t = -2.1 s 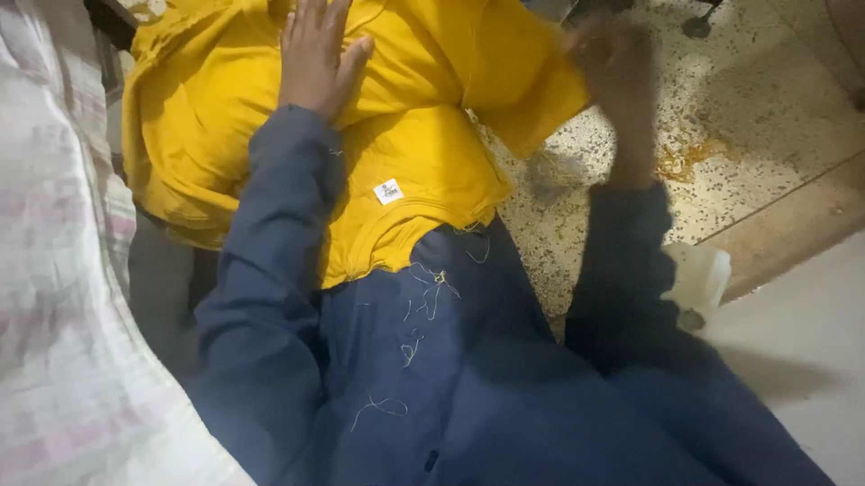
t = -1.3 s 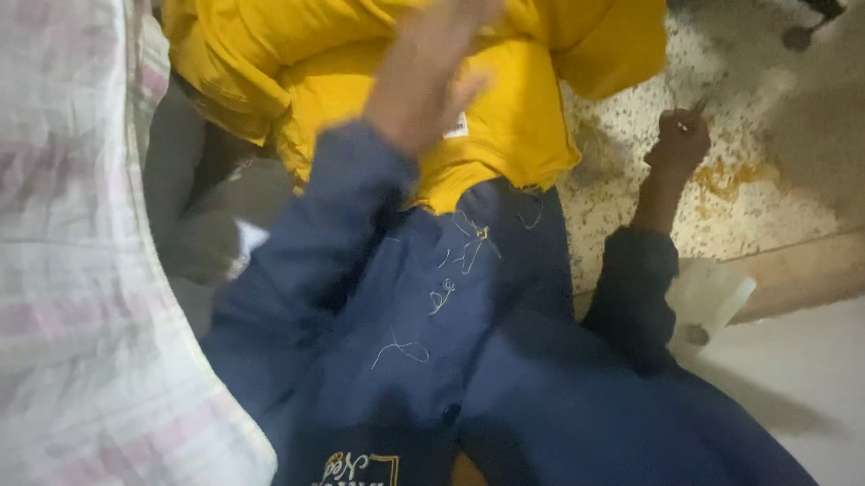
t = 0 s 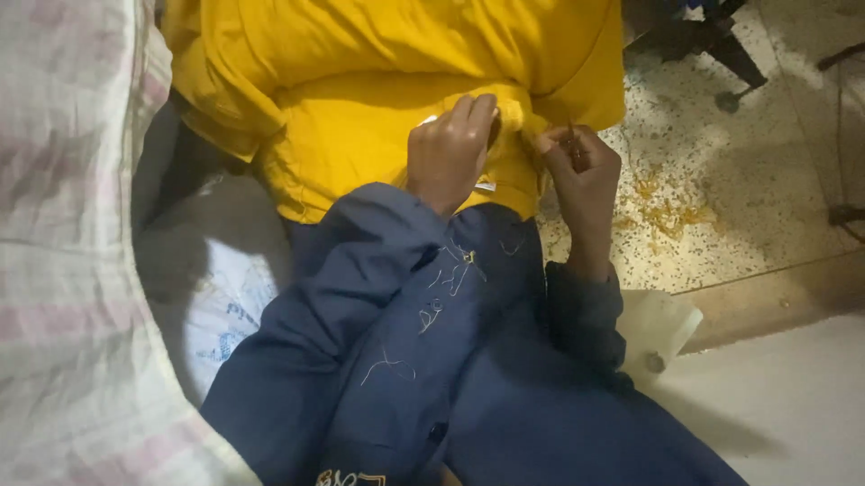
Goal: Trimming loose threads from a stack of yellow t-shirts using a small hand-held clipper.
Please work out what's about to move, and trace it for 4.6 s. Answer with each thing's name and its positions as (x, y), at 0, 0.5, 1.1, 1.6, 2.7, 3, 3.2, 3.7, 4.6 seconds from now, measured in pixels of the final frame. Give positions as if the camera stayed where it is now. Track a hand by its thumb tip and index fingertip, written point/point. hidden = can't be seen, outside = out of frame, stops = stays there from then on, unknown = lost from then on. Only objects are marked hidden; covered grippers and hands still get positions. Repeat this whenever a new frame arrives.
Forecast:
yellow t-shirt with white neck label: (392, 142) (407, 145) (410, 130) (400, 134) (412, 133) (409, 136) (413, 132) (416, 134) (438, 134)
small metal thread clipper: (574, 146) (568, 151) (600, 154) (555, 178) (549, 186) (553, 190) (559, 185) (535, 197) (522, 235)
left hand: (491, 119)/(490, 106) (501, 148)/(496, 139) (488, 134)/(499, 151) (483, 121)/(495, 148) (495, 131)/(509, 154) (481, 145)/(496, 160) (490, 130)/(511, 149) (486, 128)/(507, 145) (516, 171)/(505, 179)
right hand: (541, 138)/(541, 144) (531, 139)/(539, 135) (567, 155)/(582, 136) (539, 183)/(562, 160) (528, 187)/(553, 167) (536, 186)/(554, 170) (542, 187)/(564, 169) (531, 188)/(529, 175) (527, 223)/(520, 212)

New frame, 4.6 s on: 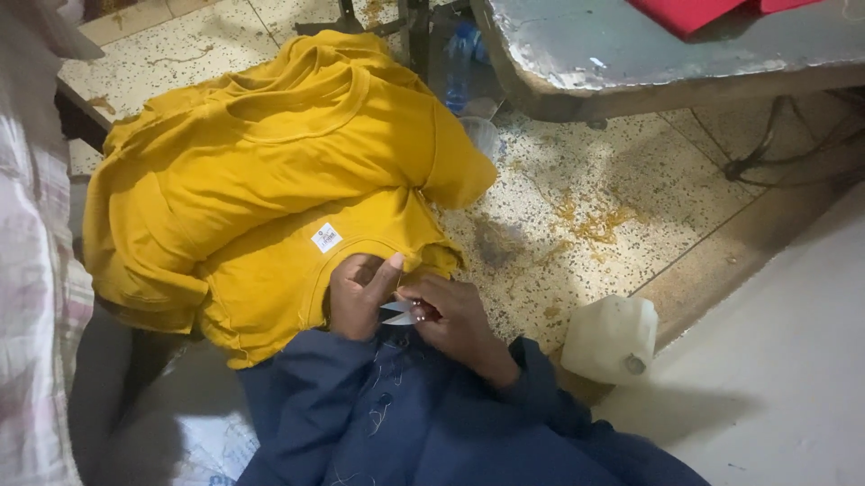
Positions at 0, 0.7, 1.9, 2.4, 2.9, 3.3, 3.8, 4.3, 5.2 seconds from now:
yellow t-shirt with white neck label: (318, 259) (320, 261) (308, 266) (301, 273) (296, 282) (298, 282) (306, 272) (305, 267) (326, 260)
small metal thread clipper: (407, 313) (409, 307) (409, 265) (421, 227) (430, 252) (416, 270) (421, 274) (444, 259) (421, 261)
left hand: (395, 261)/(393, 270) (395, 271)/(394, 269) (386, 250)/(392, 254) (376, 259)/(381, 253) (358, 265)/(378, 263) (362, 265)/(374, 268) (369, 266)/(380, 267) (361, 259)/(380, 262) (364, 262)/(376, 261)
right hand: (405, 303)/(400, 295) (403, 298)/(397, 291) (411, 266)/(409, 243) (403, 242)/(403, 244) (406, 253)/(420, 246) (403, 278)/(419, 263) (406, 280)/(418, 265) (421, 265)/(430, 251) (401, 271)/(402, 256)

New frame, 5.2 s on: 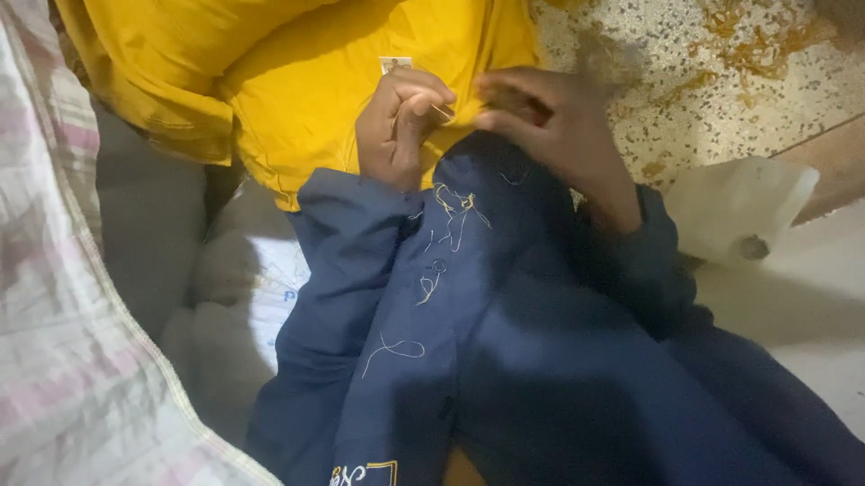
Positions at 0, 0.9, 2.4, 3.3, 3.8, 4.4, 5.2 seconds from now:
yellow t-shirt with white neck label: (365, 94) (379, 111) (393, 103) (325, 116) (319, 121) (304, 138) (295, 142)
small metal thread clipper: (511, 103) (640, 58) (518, 62) (506, 95) (503, 63) (495, 119) (488, 117)
left hand: (423, 101)/(442, 98) (531, 173)/(555, 154) (440, 54)/(440, 62) (421, 84)/(412, 109) (423, 84)/(423, 83) (424, 99)/(430, 102) (419, 90)/(422, 72)
right hand: (479, 118)/(481, 91) (607, 54)/(604, 80) (489, 69)/(481, 55) (456, 114)/(478, 76) (471, 70)/(472, 76) (468, 135)/(489, 100) (458, 134)/(482, 101)

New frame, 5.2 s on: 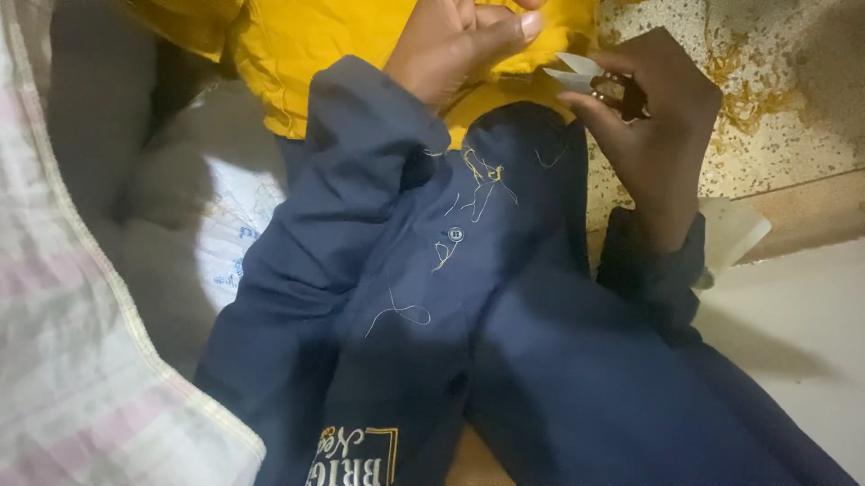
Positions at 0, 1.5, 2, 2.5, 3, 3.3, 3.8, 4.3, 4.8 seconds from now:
yellow t-shirt with white neck label: (385, 40) (319, 31) (318, 4) (324, 12) (354, 6) (391, 18) (401, 28) (393, 39) (386, 32)
small metal thread clipper: (592, 81) (623, 51) (616, 19) outside outside (628, 87) (608, 76) (563, 69) (544, 79)
left hand: (536, 24)/(537, 6) (519, 6)/outside outside outside (459, 24)/outside (465, 108)/(464, 103) (366, 220)/(375, 215) (443, 144)/(431, 96) (352, 127)/(357, 126)
right hand: (551, 91)/(591, 62) (551, 35)/outside outside/(559, 7) outside outside (571, 87)/(576, 84) (554, 76)/(572, 83) (519, 70)/(536, 55) (498, 100)/(525, 50)

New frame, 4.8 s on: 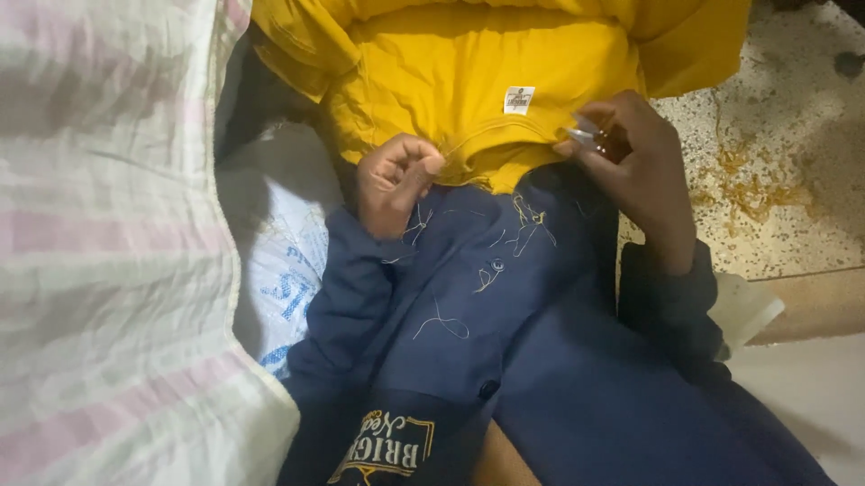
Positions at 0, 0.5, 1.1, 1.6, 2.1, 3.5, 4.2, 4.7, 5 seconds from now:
yellow t-shirt with white neck label: (480, 92) (464, 91) (458, 94) (449, 99) (472, 97) (479, 104) (473, 100) (491, 99) (483, 93)
small metal thread clipper: (595, 138) (505, 151) (536, 156) (470, 148) (490, 137) (450, 185) (483, 143) (493, 129) (491, 114)
left hand: (441, 157)/(442, 158) (466, 174)/(468, 171) (267, 164)/(268, 159) (446, 163)/(438, 153) (412, 182)/(421, 202) (416, 205)/(431, 206) (419, 186)/(396, 157) (272, 196)/(233, 197) (446, 150)/(427, 155)
right hand: (556, 150)/(581, 115) (490, 167)/(504, 142) (493, 161)/(495, 148) (451, 161)/(456, 177) (466, 155)/(487, 173) (457, 180)/(460, 216) (466, 161)/(467, 165) (468, 139)/(490, 165) (467, 127)/(496, 155)

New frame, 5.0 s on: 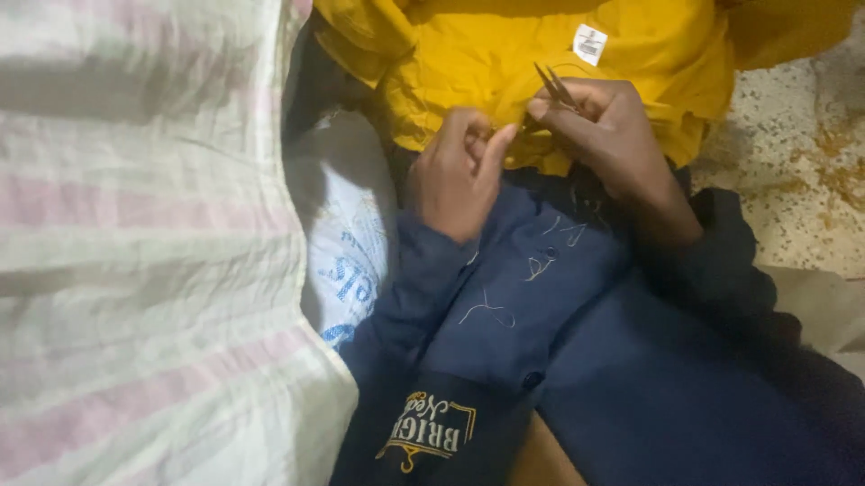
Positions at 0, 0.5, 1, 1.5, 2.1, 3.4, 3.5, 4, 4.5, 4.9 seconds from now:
yellow t-shirt with white neck label: (547, 68) (566, 52) (562, 56) (557, 61) (544, 65) (540, 76) (543, 76) (541, 67) (532, 63) (512, 65)
small metal thread clipper: (557, 90) (560, 106) (538, 127) (539, 163) (532, 187) (566, 123) (565, 124) (583, 113) (532, 191) (607, 125)
left hand: (505, 131)/(485, 137) (509, 112)/(491, 72) (499, 90)/(494, 69) (498, 71)/(505, 70) (506, 86)/(511, 114) (493, 89)/(512, 90) (495, 90)/(514, 87) (493, 87)/(516, 81) (503, 69)/(521, 64) (504, 84)/(526, 64)
right hand: (530, 105)/(560, 135) (528, 123)/(516, 95) (536, 138)/(536, 120) (542, 162)/(531, 137) (530, 173)/(523, 165) (548, 141)/(573, 121) (547, 142)/(573, 120) (554, 136)/(581, 109) (525, 185)/(526, 188) (559, 118)/(568, 109)

